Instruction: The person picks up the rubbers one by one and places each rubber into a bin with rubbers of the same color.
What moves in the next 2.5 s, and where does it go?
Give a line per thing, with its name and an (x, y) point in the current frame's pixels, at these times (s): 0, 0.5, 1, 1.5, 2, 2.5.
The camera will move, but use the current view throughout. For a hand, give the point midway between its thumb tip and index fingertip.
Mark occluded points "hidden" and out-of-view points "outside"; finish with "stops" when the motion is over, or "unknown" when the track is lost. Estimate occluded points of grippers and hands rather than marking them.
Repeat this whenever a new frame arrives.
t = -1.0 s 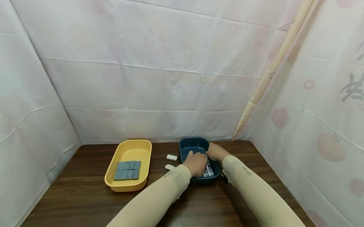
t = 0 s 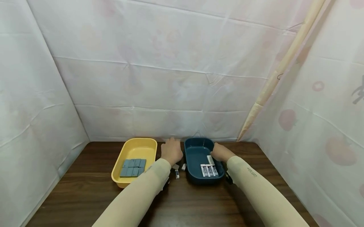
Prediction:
white rubber: hidden hidden hidden (178, 154) (183, 143) (197, 153)
left hand: (178, 150) (178, 159) (176, 161) (174, 156) (181, 147) (196, 155)

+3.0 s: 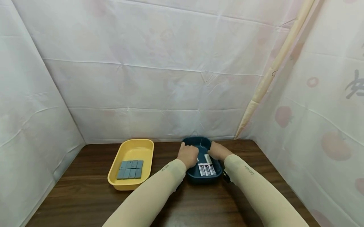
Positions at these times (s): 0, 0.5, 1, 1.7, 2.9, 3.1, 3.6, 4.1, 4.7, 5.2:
white rubber: (197, 160) hidden hidden (205, 160) stops
left hand: (196, 160) (197, 161) (199, 166) (202, 167) (187, 149) (178, 154) (175, 165) (176, 168) (174, 168) (171, 168)

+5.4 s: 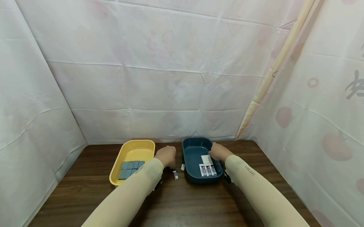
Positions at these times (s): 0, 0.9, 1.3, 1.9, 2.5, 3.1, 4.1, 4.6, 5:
white rubber: hidden (195, 155) (197, 157) (201, 161) stops
left hand: (172, 166) (194, 157) (197, 162) (196, 164) (197, 168) (187, 151) (176, 178) (175, 176) (176, 163)

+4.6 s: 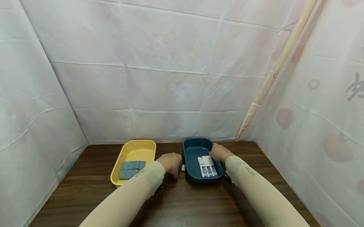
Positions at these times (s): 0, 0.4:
left hand: (176, 177) (177, 163)

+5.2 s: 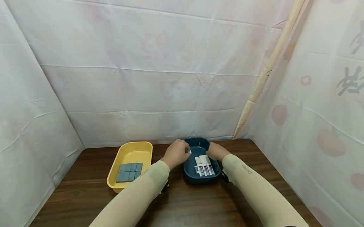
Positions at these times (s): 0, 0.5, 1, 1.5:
left hand: (189, 154) (192, 163) stops

